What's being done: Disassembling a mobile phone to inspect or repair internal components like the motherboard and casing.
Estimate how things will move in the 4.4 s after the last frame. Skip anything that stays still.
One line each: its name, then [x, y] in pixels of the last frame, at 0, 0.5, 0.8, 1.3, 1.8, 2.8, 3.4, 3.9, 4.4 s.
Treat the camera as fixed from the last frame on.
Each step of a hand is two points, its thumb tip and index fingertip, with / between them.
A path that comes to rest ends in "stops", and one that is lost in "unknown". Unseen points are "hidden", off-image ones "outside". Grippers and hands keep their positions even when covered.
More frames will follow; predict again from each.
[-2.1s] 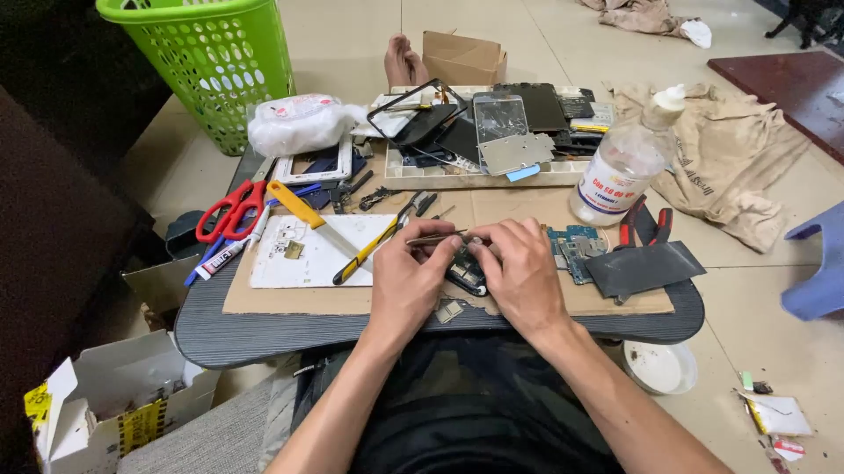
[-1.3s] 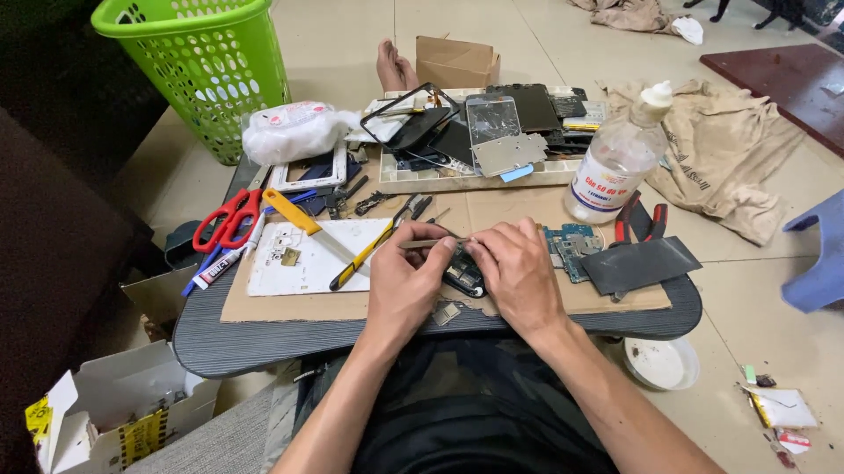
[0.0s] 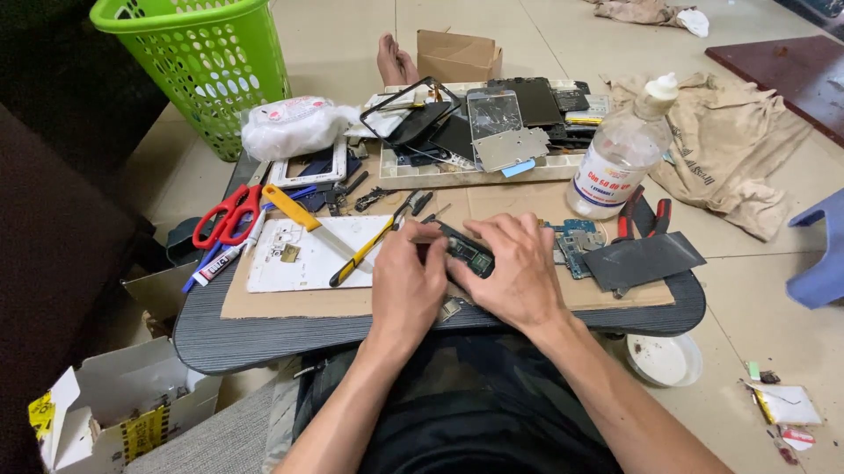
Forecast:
opened black mobile phone: [466, 253] [465, 255] [446, 254] [438, 253] [441, 249] [470, 249] stops
metal tweezers: [425, 242] [423, 239] [374, 231] [371, 230] [377, 231] [380, 238] [426, 235] stops
left hand: [442, 244]/[441, 238] [432, 241]/[437, 234] [392, 223]/[392, 222] [391, 222]/[390, 220] [399, 227]/[396, 223] [389, 240]/[391, 235] [441, 238]/[437, 232] [442, 241]/[440, 237] [439, 243]/[438, 240]
right hand: [450, 261]/[465, 227] [441, 269]/[463, 236] [436, 275]/[447, 232] [428, 266]/[417, 239] [426, 259]/[437, 223] [451, 259]/[464, 226] stops

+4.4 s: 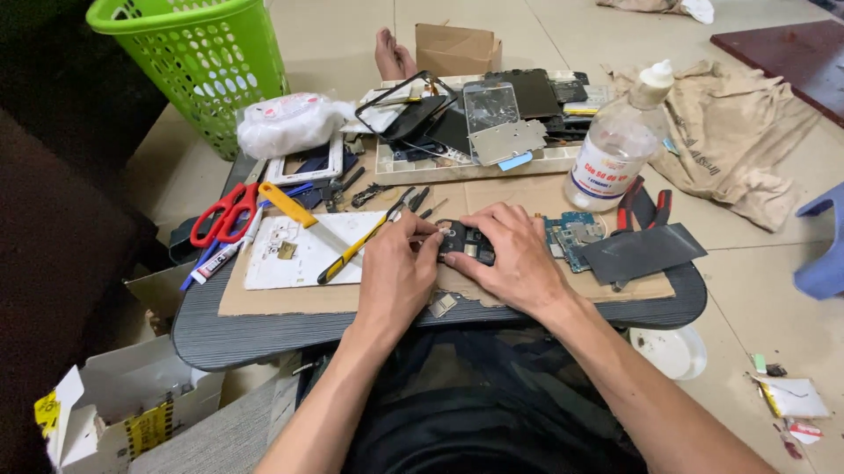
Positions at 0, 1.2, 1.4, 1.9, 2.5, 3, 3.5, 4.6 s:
metal tweezers: [421, 237] [425, 230] [424, 231] [419, 231] [430, 238] [419, 229] [417, 227] [407, 227]
left hand: [436, 240]/[435, 237] [443, 236]/[444, 234] [445, 234]/[444, 231] [441, 232]/[439, 228] [455, 242]/[454, 235] [437, 231]/[435, 226] [434, 228]/[431, 223] [421, 227]/[420, 225]
right hand: [450, 258]/[461, 222] [452, 243]/[453, 230] [454, 239]/[453, 232] [466, 231]/[462, 227] [462, 245]/[467, 234] [440, 254]/[464, 208] stops

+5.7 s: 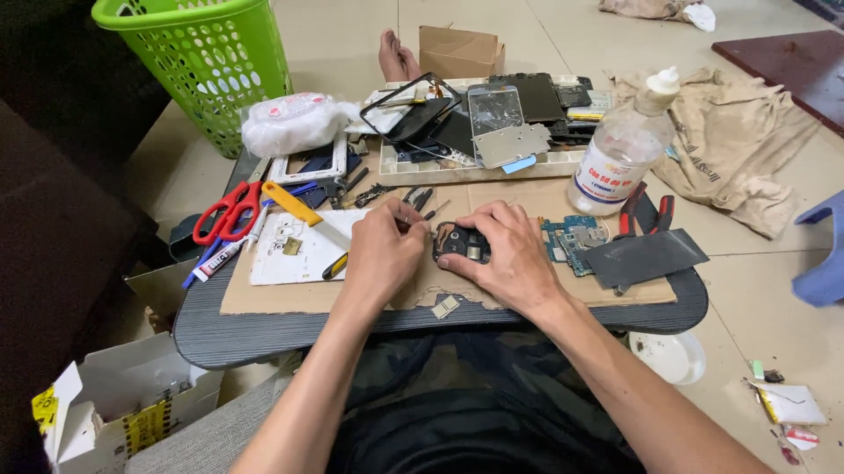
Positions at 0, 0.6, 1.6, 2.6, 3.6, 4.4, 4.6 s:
metal tweezers: [407, 226] [411, 210] [389, 239] [423, 254] [434, 235] [440, 223] [448, 204]
left hand: [423, 228]/[420, 227] [425, 214]/[423, 212] [407, 245]/[405, 242] [438, 259]/[437, 256] [448, 236]/[447, 232] [457, 225]/[455, 222] [462, 209]/[460, 205]
right hand: [441, 261]/[459, 225] [441, 264]/[457, 227] [436, 270]/[458, 221] [481, 227]/[480, 206] [488, 227]/[478, 206] stops

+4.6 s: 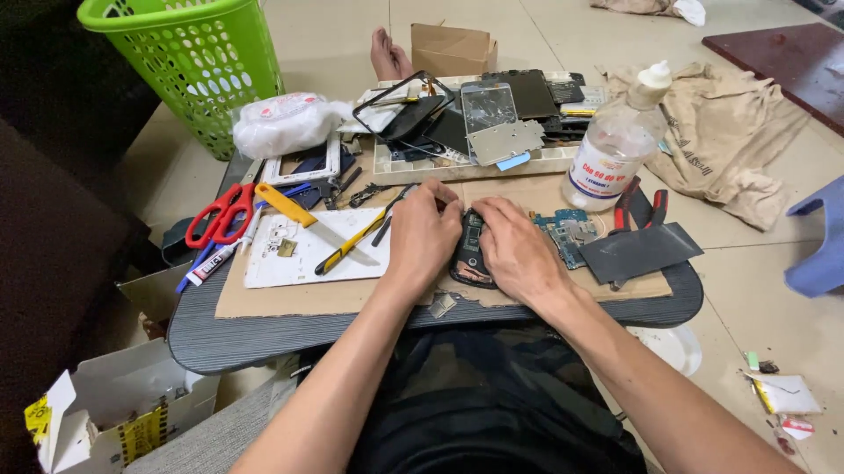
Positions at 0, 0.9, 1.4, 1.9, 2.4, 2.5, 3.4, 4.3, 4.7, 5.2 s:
metal tweezers: [442, 203] [447, 200] [437, 214] [429, 237] [425, 248] [425, 246] [424, 274] [447, 287] [431, 260] [432, 257]
left hand: [456, 207]/[455, 204] [461, 203]/[458, 200] [451, 217]/[450, 213] [444, 241]/[443, 237] [439, 252]/[438, 248] [440, 248]/[437, 246] [440, 273]/[441, 268] [466, 288]/[467, 282] [448, 261]/[450, 258] [448, 259]/[451, 255]

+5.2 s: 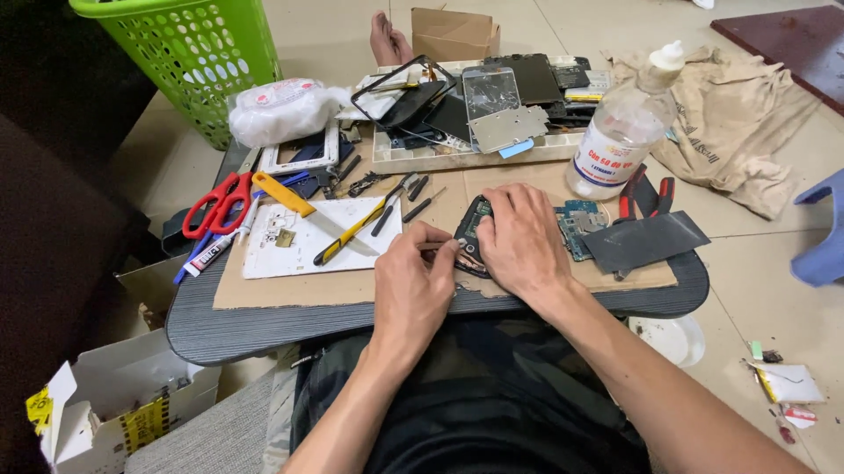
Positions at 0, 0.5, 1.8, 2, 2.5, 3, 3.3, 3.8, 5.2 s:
metal tweezers: [434, 245] [438, 247] [427, 231] [425, 222] [407, 228] [414, 236] [417, 228] [417, 236] [429, 250]
left hand: [450, 247]/[453, 243] [458, 251]/[458, 248] [439, 234]/[441, 233] [439, 223]/[438, 220] [423, 227]/[423, 223] [427, 237]/[429, 233] [428, 224]/[428, 223] [430, 236]/[431, 234] [445, 250]/[446, 244]
right hand: [486, 220]/[486, 195] [487, 219]/[484, 194] [472, 220]/[479, 201] [465, 230]/[468, 208] [451, 248]/[474, 201] [455, 242]/[460, 209] [450, 245]/[458, 213] [451, 242]/[461, 211] [476, 231]/[460, 213]

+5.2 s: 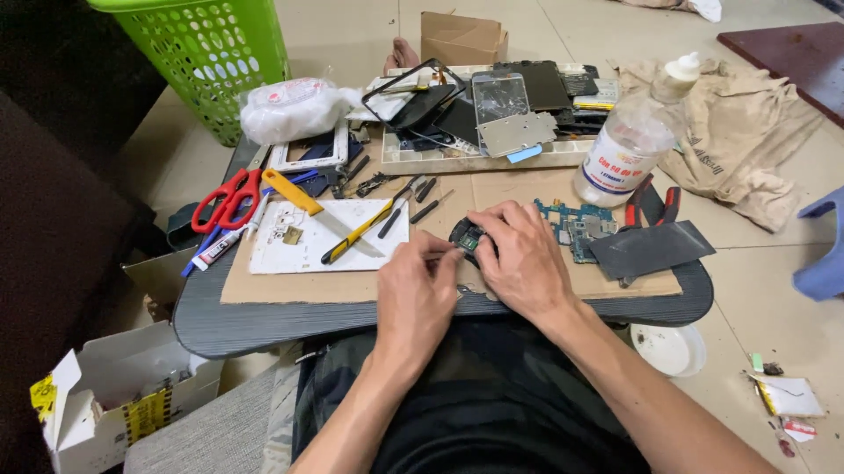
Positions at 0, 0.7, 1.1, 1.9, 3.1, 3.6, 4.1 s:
metal tweezers: [437, 255] [431, 234] [422, 247] [431, 245] hidden hidden hidden
left hand: [453, 256]/[454, 251] [444, 233]/[442, 229] [439, 247]/[439, 243] stops
right hand: [484, 237]/[468, 219] [454, 255]/[470, 229] [452, 255]/[476, 239] [453, 252]/[480, 242] [457, 256]/[482, 248] [456, 260]/[487, 254] [460, 260]/[484, 255]

